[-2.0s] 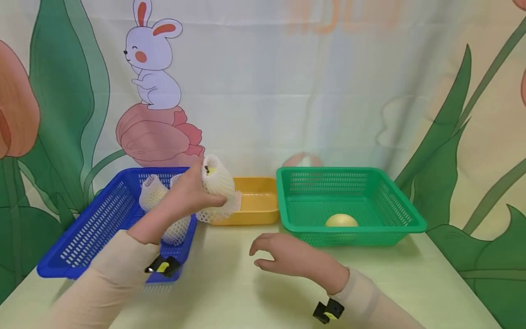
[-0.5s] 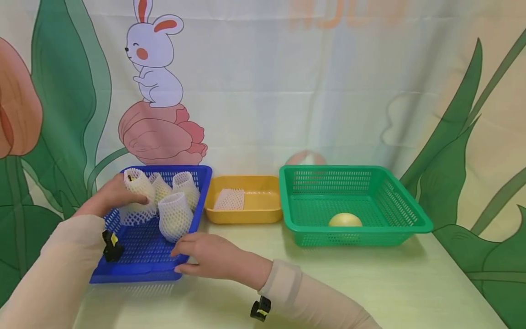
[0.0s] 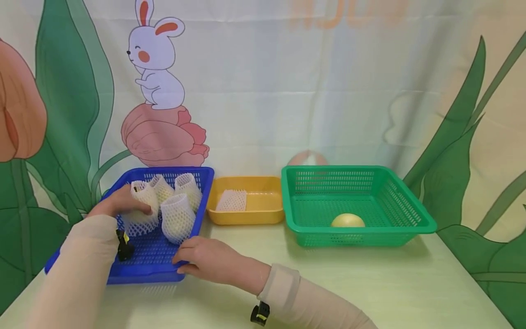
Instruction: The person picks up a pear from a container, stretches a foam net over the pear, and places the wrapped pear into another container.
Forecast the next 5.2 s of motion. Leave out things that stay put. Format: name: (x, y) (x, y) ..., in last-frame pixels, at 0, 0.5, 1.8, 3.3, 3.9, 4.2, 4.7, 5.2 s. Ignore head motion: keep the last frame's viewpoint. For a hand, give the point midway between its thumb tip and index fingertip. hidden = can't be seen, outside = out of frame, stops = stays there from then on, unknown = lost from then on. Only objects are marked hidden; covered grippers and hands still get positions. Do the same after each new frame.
pear wrapped in white foam net: (142, 206) (146, 215) (145, 219) stops
left hand: (154, 199) (160, 208) (154, 185) (268, 223) (294, 227) (296, 228) (294, 226) (292, 227)
right hand: (180, 257) (180, 257) (184, 253) (283, 201) (305, 190) (312, 197) (321, 206) (321, 214)

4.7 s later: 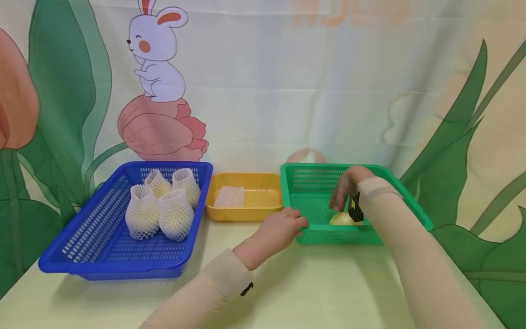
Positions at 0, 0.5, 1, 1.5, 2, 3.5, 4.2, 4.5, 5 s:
yellow pear: (344, 221) (343, 219) (343, 218) (336, 194) (321, 185) (249, 231) stops
left hand: (293, 223) (291, 224) (292, 224) (293, 223) (283, 229) (229, 266) (235, 268) (235, 269) (232, 253)
right hand: (319, 204) (319, 212) (326, 208) (313, 186) (303, 175) (244, 212) (243, 214) (243, 214) (251, 215)

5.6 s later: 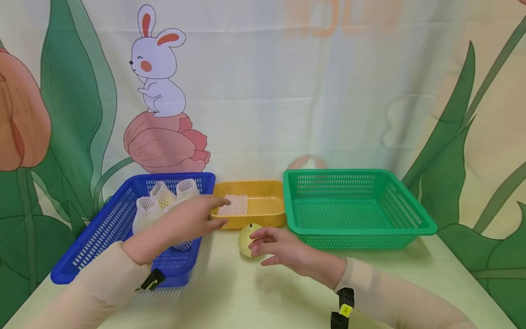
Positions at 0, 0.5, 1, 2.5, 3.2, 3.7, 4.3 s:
white foam net: (235, 205) (235, 205) (237, 206) (244, 187) (248, 180) (259, 188) (255, 189)
left hand: (228, 208) (242, 184) (238, 195) (236, 176) (237, 174) (246, 187) (234, 190)
right hand: (247, 235) (237, 249) (240, 259) (254, 236) (254, 194) (260, 192) (266, 193)

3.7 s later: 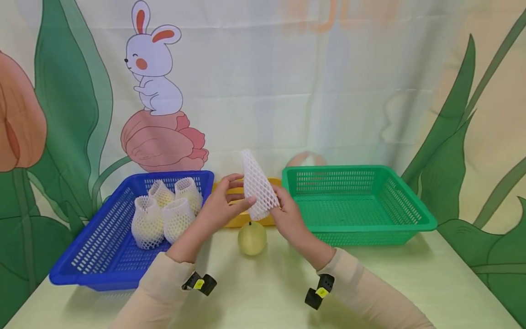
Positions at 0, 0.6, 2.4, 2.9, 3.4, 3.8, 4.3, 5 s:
white foam net: (258, 186) (254, 187) (253, 228) (258, 239) (256, 247) (257, 247) (259, 245) (255, 234)
left hand: (245, 185) (233, 189) unknown
right hand: (259, 190) (265, 191) (260, 233) (267, 243) (269, 250) stops

